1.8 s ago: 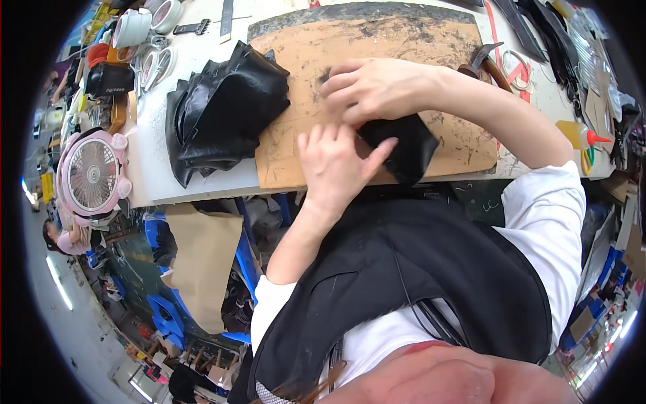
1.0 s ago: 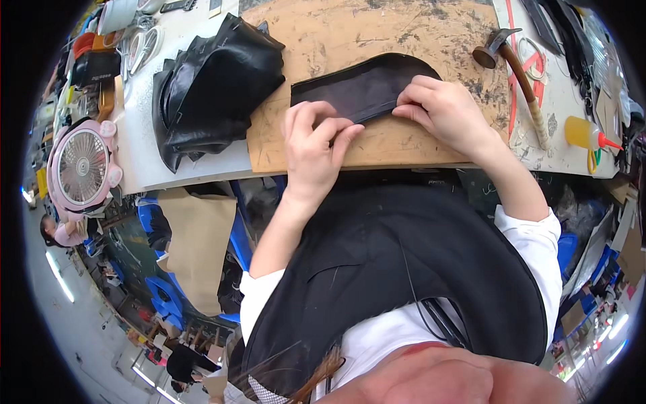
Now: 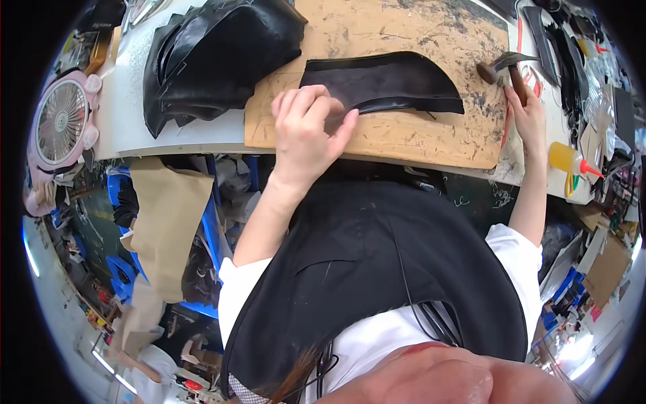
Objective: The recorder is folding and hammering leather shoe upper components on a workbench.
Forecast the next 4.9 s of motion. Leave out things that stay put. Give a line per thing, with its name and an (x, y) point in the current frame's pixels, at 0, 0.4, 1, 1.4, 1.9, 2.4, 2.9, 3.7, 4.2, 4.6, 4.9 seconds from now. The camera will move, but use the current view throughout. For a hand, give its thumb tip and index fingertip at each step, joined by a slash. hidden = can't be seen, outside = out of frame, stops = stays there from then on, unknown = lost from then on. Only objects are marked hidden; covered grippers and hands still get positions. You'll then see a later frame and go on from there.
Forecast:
wooden-handled hammer: (516, 79) (432, 111) (444, 63) (476, 46) (496, 68) stops
black leather shoe upper piece: (384, 83) (369, 83) (385, 75) (390, 77) (253, 56) stops
black leather shoe upper piece: hidden hidden hidden hidden hidden hidden (391, 19) (369, 89) stops
left hand: (347, 111)/(334, 110) (343, 111)/(334, 110) (376, 112)/(381, 91) (370, 112)/(374, 101) outside unknown
right hand: (505, 88)/(512, 86) (425, 125)/(431, 105) (436, 74)/(445, 61) (466, 65)/(470, 62) (398, 46)/(404, 34) (428, 34)/(434, 32) (458, 2)/outside (375, 115)/(388, 111) (404, 123)/(415, 122) (417, 128)/(425, 125) (425, 118)/(435, 119)

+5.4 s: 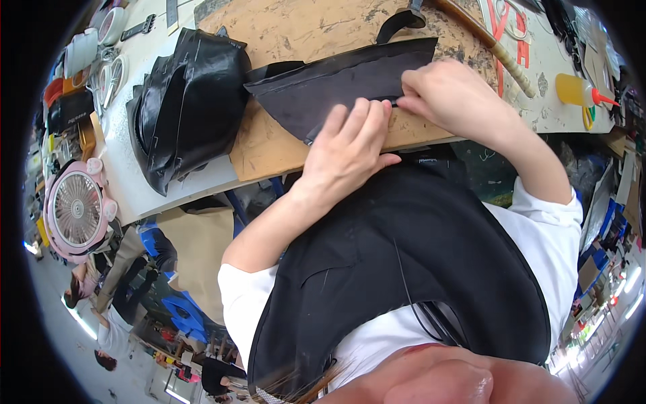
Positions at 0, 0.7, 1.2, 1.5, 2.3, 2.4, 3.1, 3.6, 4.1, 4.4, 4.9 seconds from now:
wooden-handled hammer: (462, 18) (462, 18) (462, 18) (462, 18) (462, 18) (462, 18) (462, 18) (457, 13) (439, 78) (458, 94) (386, 85)
black leather shoe upper piece: (343, 85) (346, 84) (380, 104) (328, 110) (320, 25) (347, 59) (352, 82) (362, 75) (340, 84) (362, 72) (347, 66)
left hand: (391, 159)/(390, 104) (395, 156)/(398, 104) (254, 63)/(320, 55) (288, 107)/(283, 74) (303, 87)/(302, 75) (333, 105)/(332, 98) (345, 117)/(329, 124) (341, 111)/(324, 114) (321, 107)/(317, 106) (349, 111)/(333, 107) (338, 96)/(331, 101)
right hand: (406, 103)/(422, 96) (416, 96)/(435, 90) (428, 116)/(435, 118) (334, 202)/(320, 180) (393, 37)/(365, 29) (400, 79)/(382, 73) (380, 101)/(393, 96) (436, 22)/(454, 0) (435, 89)/(441, 54) (452, 91)/(448, 64) (388, 78)/(390, 67)

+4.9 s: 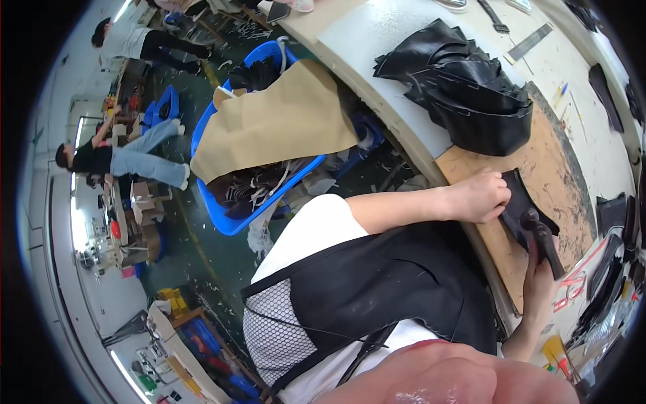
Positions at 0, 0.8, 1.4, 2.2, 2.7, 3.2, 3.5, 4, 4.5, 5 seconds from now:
wooden-handled hammer: (542, 242) (558, 234) (572, 256) (573, 261) stops
black leather shoe upper piece: (521, 207) (524, 211) (514, 187) (482, 119) stops
black leather shoe upper piece: (606, 98) (606, 98) (602, 96) (599, 95) (558, 240) (493, 228) (544, 191) (517, 211) (519, 215) (520, 216)
left hand: (500, 209)/(496, 206) (505, 237)/(506, 228) (497, 177)/(499, 173) (500, 217)/(515, 205) (521, 221)/(533, 127) (496, 214)/(508, 203) (541, 176)/(558, 183) (479, 210)/(475, 204) (475, 220)/(489, 221) (466, 243)/(490, 234)
right hand: (533, 238)/(539, 236) (550, 231)/(554, 219) (567, 249)/(573, 248) (611, 121)/(611, 118) (586, 252)/(582, 234) (499, 222)/(511, 206) (559, 210)/(568, 198) (501, 232)/(508, 236) (503, 229)/(510, 234) (507, 249)/(515, 250)

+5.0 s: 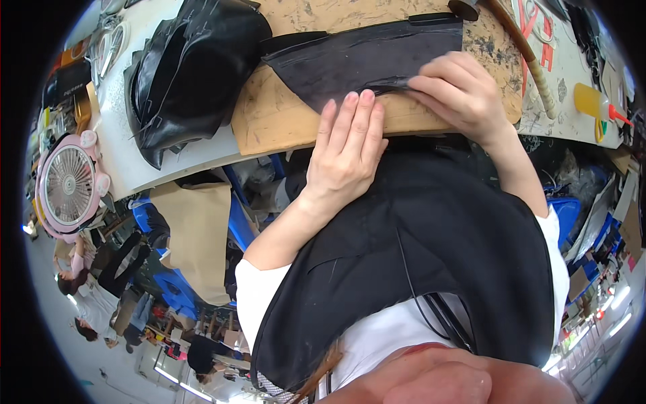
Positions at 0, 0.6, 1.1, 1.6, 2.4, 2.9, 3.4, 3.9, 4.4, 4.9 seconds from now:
wooden-handled hammer: (510, 27) (510, 27) (510, 27) (510, 27) (510, 27) (510, 27) (510, 27) (505, 13) (422, 90) (321, 56)
black leather shoe upper piece: (365, 61) (367, 57) (369, 55) (467, 47) (378, 94) (364, 66) (365, 67) (387, 64) (372, 56) (359, 77)
left hand: (373, 138)/(377, 105) (405, 141)/(398, 86) (384, 147)/(389, 82) (335, 163)/(316, 112) (341, 70)/(334, 55) (344, 114)/(343, 103) (352, 107)/(342, 112) (355, 97)/(336, 102) (341, 100)/(332, 101) (347, 101)/(337, 103)
right hand: (412, 94)/(420, 85) (426, 85)/(440, 88) (440, 82)/(466, 84) (524, 74)/(540, 88) (386, 45)/(395, 32) (402, 93)/(412, 87) (397, 87)/(417, 79) (493, 3)/(519, 5) (423, 91)/(421, 79) (330, 44)/(334, 30)

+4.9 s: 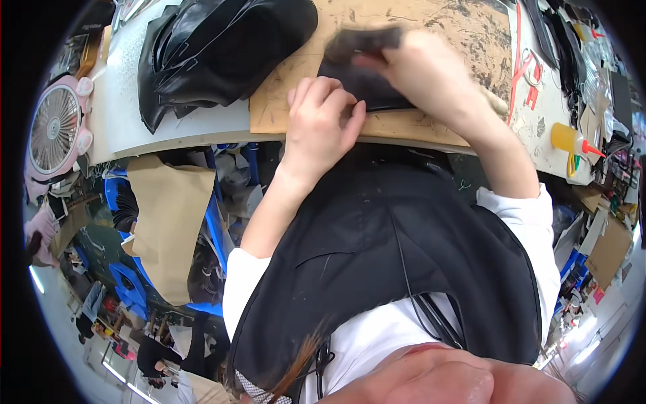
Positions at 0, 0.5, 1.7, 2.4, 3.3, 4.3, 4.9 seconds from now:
wooden-handled hammer: (382, 48) (486, 83) (524, 61) (517, 66) stops
black leather shoe upper piece: (376, 86) (389, 83) (424, 57) (397, 56) (400, 56) (265, 25) (257, 51)
black leather shoe upper piece: hidden hidden (560, 30) (560, 30) (560, 30) (553, 36) (587, 155)
left hand: (359, 106)/(351, 105) (357, 107)/(348, 106) (398, 104)/(425, 72) (453, 113)/(442, 50) (452, 107)/(432, 51) (228, 59)/(217, 8) (411, 103)/(386, 10)
right hand: (366, 49)/(371, 39) (450, 82)/(459, 66) (506, 61)/(506, 65) (436, 32)/(447, 32) (432, 21)/(434, 18) (514, 8)/outside (418, 87)/(390, 45)

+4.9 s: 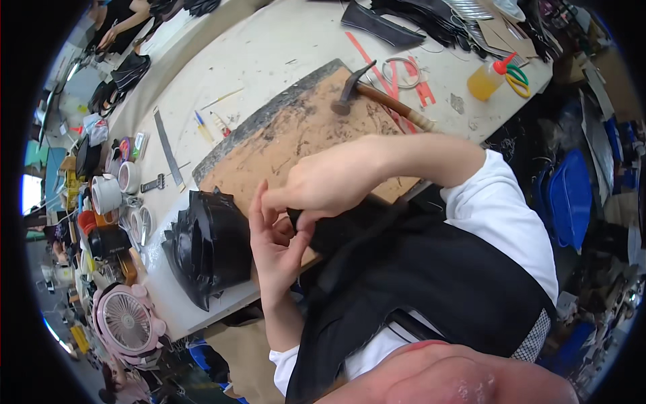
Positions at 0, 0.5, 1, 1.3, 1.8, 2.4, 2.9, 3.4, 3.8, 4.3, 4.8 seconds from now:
black leather shoe upper piece: (328, 224) (263, 270) (285, 239) (287, 236) (291, 226) (303, 214) (307, 209) (310, 209) (309, 211) (310, 193) (303, 235)
left hand: (314, 226)/(262, 182) (281, 206)/(275, 194) (334, 226)/(321, 229) (322, 242)/(317, 249) (316, 247)/(296, 244) (350, 251)/(340, 223) (365, 245)/(342, 212) (374, 238)/(350, 199) (352, 250)/(324, 223) (278, 253)/(256, 234) (299, 210)/(292, 200)
right hand: (304, 220)/(274, 208) (306, 177)/(292, 182) (346, 196)/(339, 192) (334, 221)/(336, 215) (333, 219)/(335, 214) (342, 204)/(345, 200) (358, 194)/(364, 187) (357, 190)/(372, 174) (369, 181)/(382, 164) (342, 196)/(334, 191) (322, 178)/(311, 169)

